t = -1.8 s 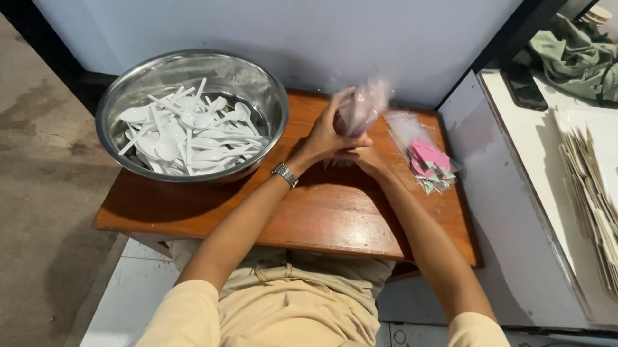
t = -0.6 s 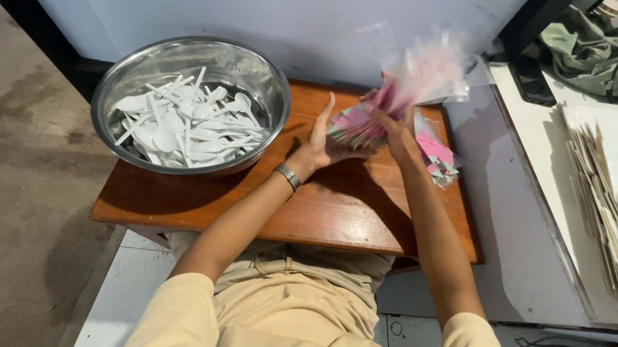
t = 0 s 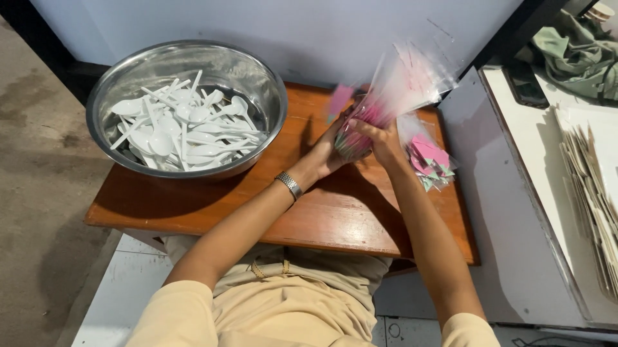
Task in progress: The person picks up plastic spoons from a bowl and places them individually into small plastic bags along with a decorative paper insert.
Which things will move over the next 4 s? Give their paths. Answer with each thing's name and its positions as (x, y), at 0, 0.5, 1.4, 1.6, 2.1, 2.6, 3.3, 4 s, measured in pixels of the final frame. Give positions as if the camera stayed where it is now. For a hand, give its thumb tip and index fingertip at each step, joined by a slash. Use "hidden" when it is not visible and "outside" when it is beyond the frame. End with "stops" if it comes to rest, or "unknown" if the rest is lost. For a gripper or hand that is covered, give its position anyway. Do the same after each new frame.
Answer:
stack of clear bags with pink inserts: (384, 106) (384, 108) (379, 109) (370, 105) (379, 108) (357, 118) (342, 100) (332, 99)
left hand: (348, 105)/(369, 118) (353, 116)/(370, 131) (346, 111)/(355, 119) (345, 124)/(347, 134) (368, 134)/(339, 96) (368, 160)/(366, 147) (361, 152)/(365, 136) (366, 109)/(366, 117)
right hand: (346, 126)/(360, 97) (345, 123)/(366, 95) (333, 134)/(344, 101) (338, 148)/(349, 111) (360, 126)/(363, 132) (361, 106)/(375, 97) (333, 138)/(357, 94) (333, 141)/(361, 100)

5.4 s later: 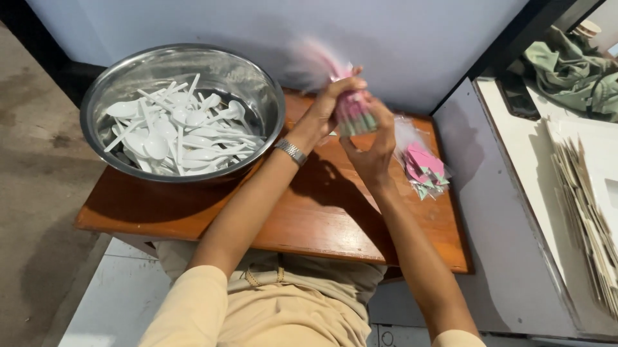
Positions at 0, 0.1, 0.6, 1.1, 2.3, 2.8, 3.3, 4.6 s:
stack of clear bags with pink inserts: (344, 94) (350, 74) (322, 109) (315, 110) (316, 118) (317, 116) (326, 121) (340, 136)
clear bag with pink insert: (312, 118) (312, 118) (347, 110) (367, 106) hidden hidden hidden hidden
left hand: (363, 82)/(362, 80) (389, 91)/(374, 91) (337, 101)/(340, 97) (331, 103)/(329, 96) (330, 102)/(328, 113) (320, 84)/(329, 98) (325, 90)/(329, 103) (356, 152)/(359, 126)
right hand: (347, 128)/(368, 104) (340, 124)/(392, 97) (332, 139)/(345, 126) (357, 123)/(362, 116) (308, 157)/(337, 114) (328, 144)/(340, 118) (331, 147)/(346, 118) (363, 141)/(361, 111)

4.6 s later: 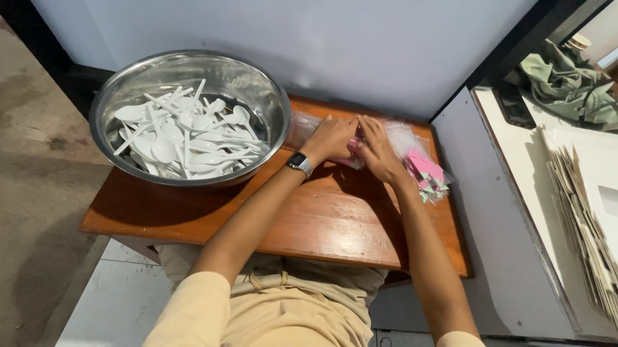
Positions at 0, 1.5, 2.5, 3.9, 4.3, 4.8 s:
stack of clear bags with pink inserts: (338, 143) (337, 142) (350, 148) stops
clear bag with pink insert: hidden hidden hidden (369, 105) (310, 167) (310, 164)
left hand: (354, 159)/(357, 133) (354, 157)/(359, 132) (358, 186)/(368, 117) (374, 145)/(358, 125) (330, 130)/(332, 129) (320, 131)/(323, 124)
right hand: (361, 148)/(359, 118) (349, 165)/(359, 126) (360, 143)/(362, 143) (348, 168)/(349, 160) (377, 175)/(366, 193) (201, 115)/(193, 110)

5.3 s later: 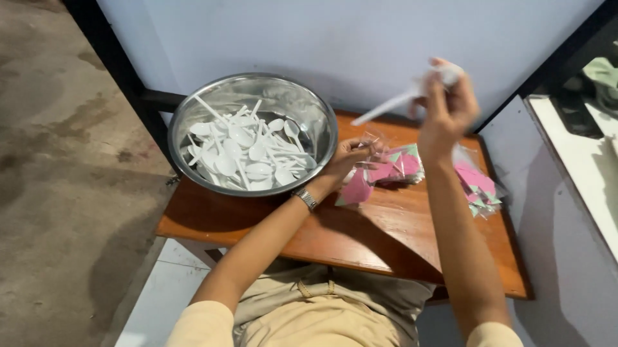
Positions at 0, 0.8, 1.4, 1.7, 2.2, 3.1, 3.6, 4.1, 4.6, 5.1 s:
clear bag with pink insert: (360, 177) (387, 191) (406, 194) (410, 195) (402, 192) (397, 188) (400, 190) (405, 189) (405, 197) (402, 200)
white plastic spoon: (406, 97) (481, 138) (479, 140) (446, 149) (445, 161) (431, 163) (443, 162) (438, 162) (425, 177) (409, 191)
left hand: (377, 147)/(381, 147) (383, 161)/(387, 157) (396, 170)/(392, 159) (397, 168)/(392, 158) (393, 160)/(390, 153) (393, 158)/(389, 150) (391, 162)/(390, 154) stops
right hand: (435, 74)/(431, 66) (492, 123)/(488, 116) (485, 122)/(482, 113) (432, 127)/(432, 121) (424, 131)/(445, 124) (419, 129)/(432, 123) (429, 127)/(441, 121) (425, 127)/(440, 120) (404, 137)/(419, 131) (418, 140)/(397, 152)

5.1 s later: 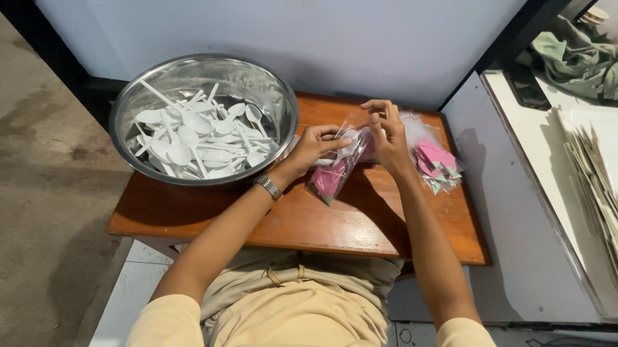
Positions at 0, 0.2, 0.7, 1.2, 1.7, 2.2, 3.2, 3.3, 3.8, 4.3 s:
stack of clear bags with pink inserts: (365, 149) (365, 149) (365, 149) (347, 149) (350, 149) (350, 140) (347, 136) stops
clear bag with pink insert: (339, 164) (336, 163) (342, 169) (324, 234) (336, 218) stops
white plastic spoon: (345, 154) (337, 156) (336, 158) (324, 236) (333, 219) stops
left hand: (353, 141)/(351, 131) (345, 130)/(342, 126) (344, 124)/(342, 116) (354, 190)/(349, 180) (349, 190)/(342, 177) (348, 191)/(346, 168) (350, 175)/(345, 160) (355, 166)/(348, 164) (351, 156)/(356, 153) (340, 121)/(348, 130)
right hand: (375, 114)/(357, 128) (373, 113)/(373, 107) (347, 141)/(349, 113) (350, 155)/(349, 131) (399, 109)/(400, 109) (382, 108)/(386, 124) (352, 145)/(353, 139) (351, 145)/(353, 139) (358, 137)/(357, 132) (341, 143)/(342, 134)

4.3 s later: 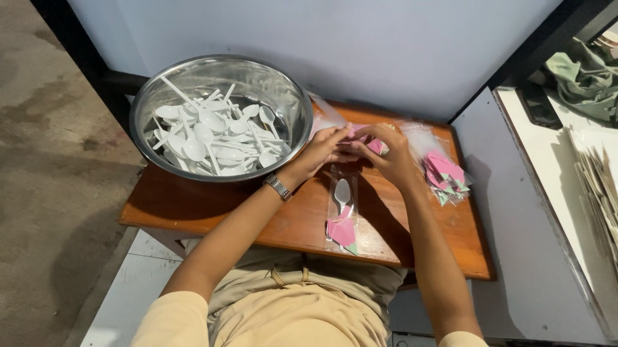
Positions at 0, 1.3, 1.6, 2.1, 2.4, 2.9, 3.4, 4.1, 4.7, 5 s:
clear bag with pink insert: (348, 129) (345, 169) (348, 162) (347, 157) (347, 156) (344, 154) (345, 151) (338, 147) stops
white plastic spoon: hidden hidden hidden hidden hidden hidden hidden hidden (233, 128) (249, 71)
left hand: (353, 123)/(359, 133) (348, 124)/(350, 112) (354, 123)/(359, 125) (354, 130)/(357, 130) (356, 130)/(358, 132) (352, 129)/(352, 132) (353, 125)/(353, 129) (345, 129)/(348, 128) (347, 127)/(343, 127) (350, 128)/(348, 123)
right hand: (352, 145)/(354, 136) (355, 163)/(350, 160) (358, 159)/(355, 160) (357, 155)/(354, 160) (359, 155)/(356, 161) (356, 159)/(355, 160) (351, 168)/(353, 166) (346, 127)/(339, 141) (248, 157)/(235, 133) (272, 99)/(269, 80)

